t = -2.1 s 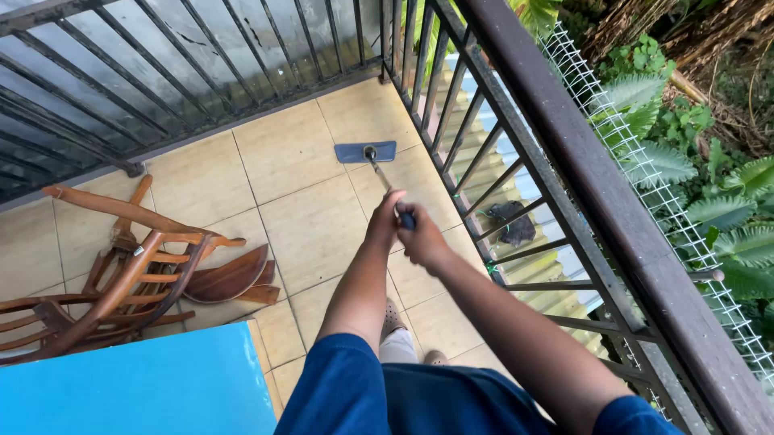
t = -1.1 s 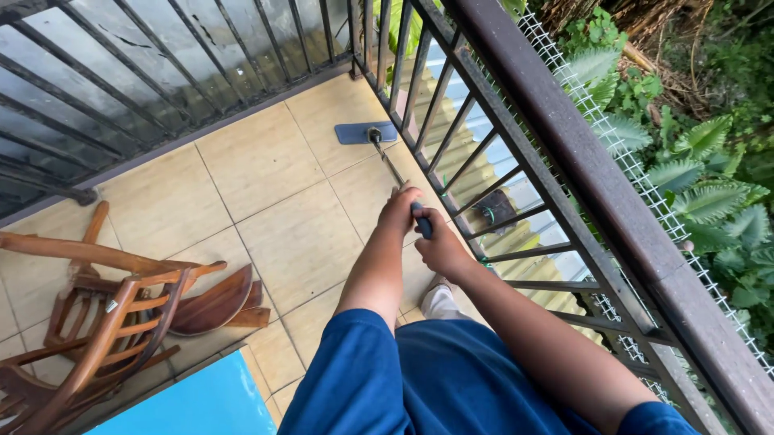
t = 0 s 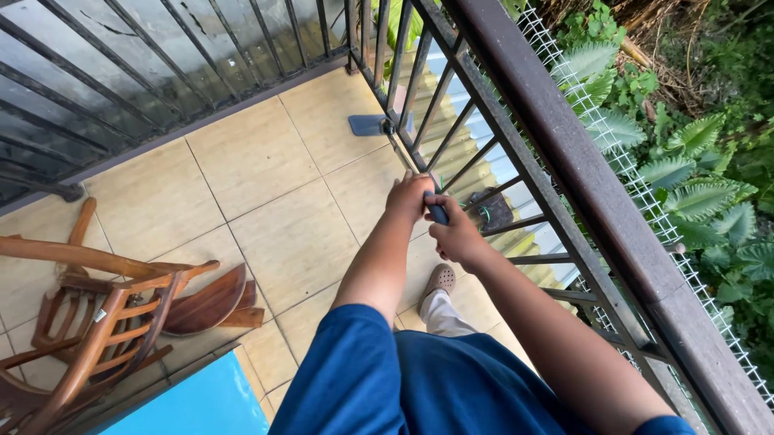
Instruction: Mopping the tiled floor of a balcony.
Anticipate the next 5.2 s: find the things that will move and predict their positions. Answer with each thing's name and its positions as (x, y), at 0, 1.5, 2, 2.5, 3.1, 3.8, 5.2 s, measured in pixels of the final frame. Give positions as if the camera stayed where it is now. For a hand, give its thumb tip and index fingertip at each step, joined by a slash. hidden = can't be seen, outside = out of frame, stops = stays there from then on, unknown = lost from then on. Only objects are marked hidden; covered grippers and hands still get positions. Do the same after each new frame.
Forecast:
flat mop with blue head: (400, 156) (417, 241) (418, 234) (442, 226) (458, 299) (419, 294) (310, 303)
left hand: (426, 198)/(431, 194) (441, 269)/(450, 272) (443, 268)/(448, 269) (470, 246)/(472, 248) (507, 312)/(507, 314) (452, 303)/(458, 305) (355, 321)/(367, 316)
right hand: (435, 230)/(428, 204) (460, 308)/(455, 279) (462, 325)/(451, 289) (485, 296)/(474, 254) (584, 399)/(546, 350) (493, 388)/(487, 341) (380, 391)/(373, 334)

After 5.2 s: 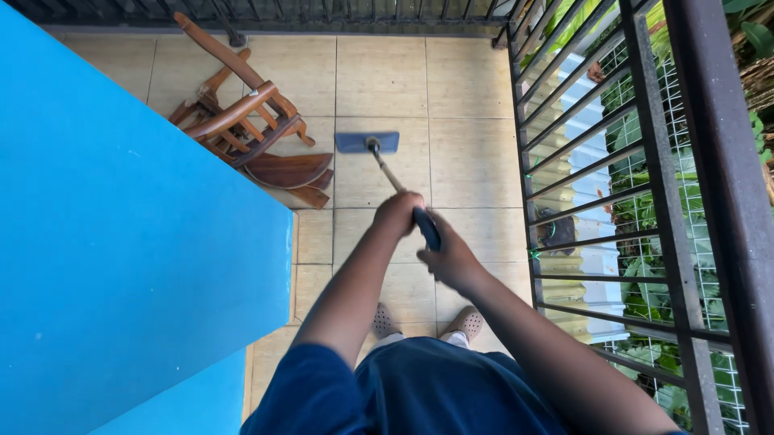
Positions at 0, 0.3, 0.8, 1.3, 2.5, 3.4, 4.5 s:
flat mop with blue head: (389, 175) (385, 212) (387, 212) (390, 207) (375, 199) (423, 237) (359, 261)
left hand: (411, 216)/(421, 218) (423, 252)/(419, 254) (443, 232)/(427, 244) (439, 243)/(426, 255) (398, 221)/(402, 222) (464, 261)/(449, 260) (388, 310)/(384, 311)
right hand: (420, 253)/(429, 216) (424, 299)/(417, 259) (439, 286)/(428, 250) (434, 308)/(420, 270) (397, 266)/(412, 233) (455, 319)/(456, 285) (376, 376)/(380, 333)

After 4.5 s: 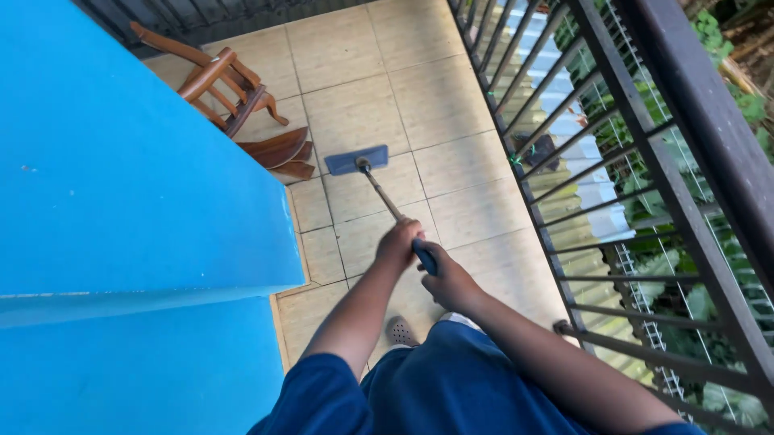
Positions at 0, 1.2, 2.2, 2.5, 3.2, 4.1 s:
flat mop with blue head: (383, 196) (415, 171) (438, 169) (468, 187) (466, 156) (481, 162)
left hand: (422, 235)/(419, 239) (449, 219)/(454, 210) (450, 217)/(458, 215) (483, 235)/(493, 237) (467, 206)/(482, 196) (486, 204)/(502, 200)
right hand: (429, 279)/(420, 248) (462, 246)/(453, 215) (467, 246)/(468, 213) (503, 274)/(497, 232) (484, 230)/(491, 206) (497, 250)/(487, 209)

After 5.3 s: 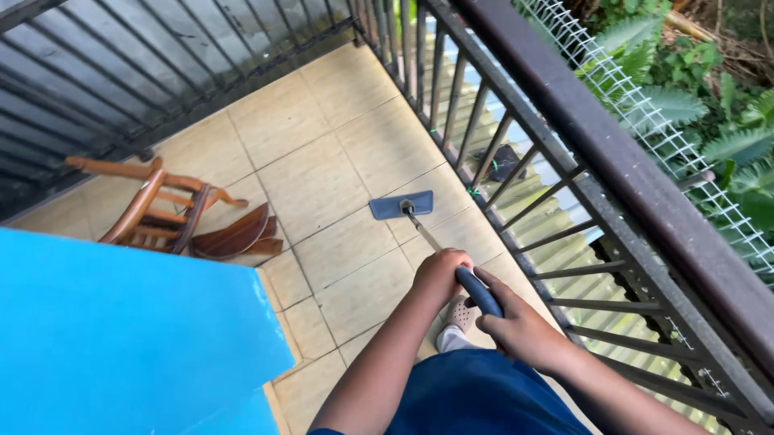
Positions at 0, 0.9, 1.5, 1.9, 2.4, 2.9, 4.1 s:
flat mop with blue head: (427, 237) (364, 227) (377, 259) (412, 272) (406, 254) (381, 324) (399, 307)
left hand: (458, 273)/(470, 275) (398, 244)/(401, 236) (434, 286)/(434, 277) (466, 292)/(480, 268) (443, 273)/(449, 259) (432, 351)/(434, 327) (448, 300)/(455, 289)
right hand: (487, 322)/(470, 264) (394, 290)/(393, 251) (444, 345)/(436, 295) (511, 366)/(468, 298) (464, 337)/(462, 295) (471, 427)/(450, 368) (485, 375)/(457, 325)

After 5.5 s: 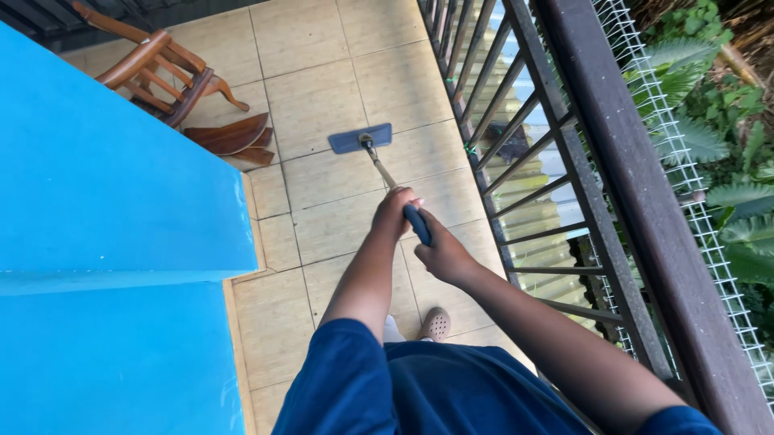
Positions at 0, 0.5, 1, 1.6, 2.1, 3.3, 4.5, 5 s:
flat mop with blue head: (385, 174) (392, 174) (406, 168) (419, 160) (432, 184) (437, 215) stops
left hand: (421, 200)/(413, 204) (418, 218)/(426, 208) (439, 211)/(439, 206) (439, 201)/(448, 195) (450, 232)/(457, 232) (463, 275)/(458, 275) (443, 272)/(451, 257) (441, 271)/(447, 258)
right hand: (418, 247)/(418, 211) (413, 238)/(425, 214) (425, 252)/(434, 218) (436, 217)/(446, 195) (444, 269)/(449, 227) (467, 321)/(464, 272) (448, 275)/(460, 250) (446, 284)/(454, 253)

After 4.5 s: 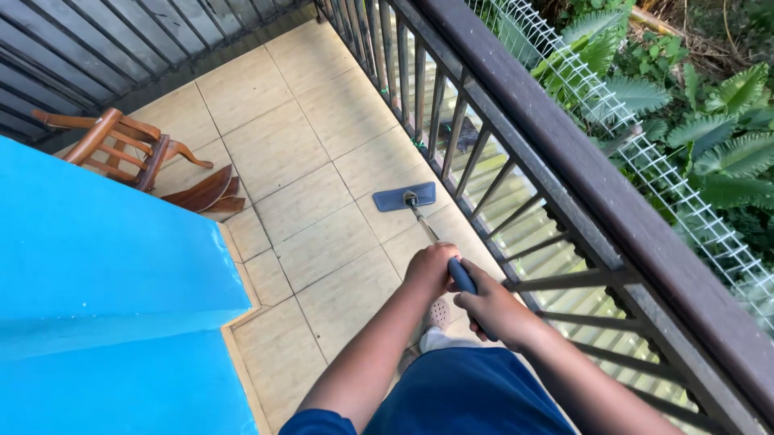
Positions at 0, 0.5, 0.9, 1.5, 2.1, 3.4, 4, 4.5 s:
flat mop with blue head: (426, 226) (428, 230) (424, 210) (429, 221) (426, 190) (426, 208) (412, 249) (408, 245)
left hand: (450, 285)/(454, 268) (448, 284)/(451, 269) (442, 256)/(446, 246) (441, 264)/(451, 251) (444, 217)/(442, 210) (456, 251)/(456, 245) (448, 280)/(455, 283) (447, 266)/(451, 271)
right hand: (453, 297)/(460, 264) (453, 305)/(455, 267) (443, 272)/(450, 245) (451, 280)/(456, 249) (446, 254)/(449, 227) (465, 277)/(453, 247) (481, 320)/(456, 282) (470, 310)/(452, 274)

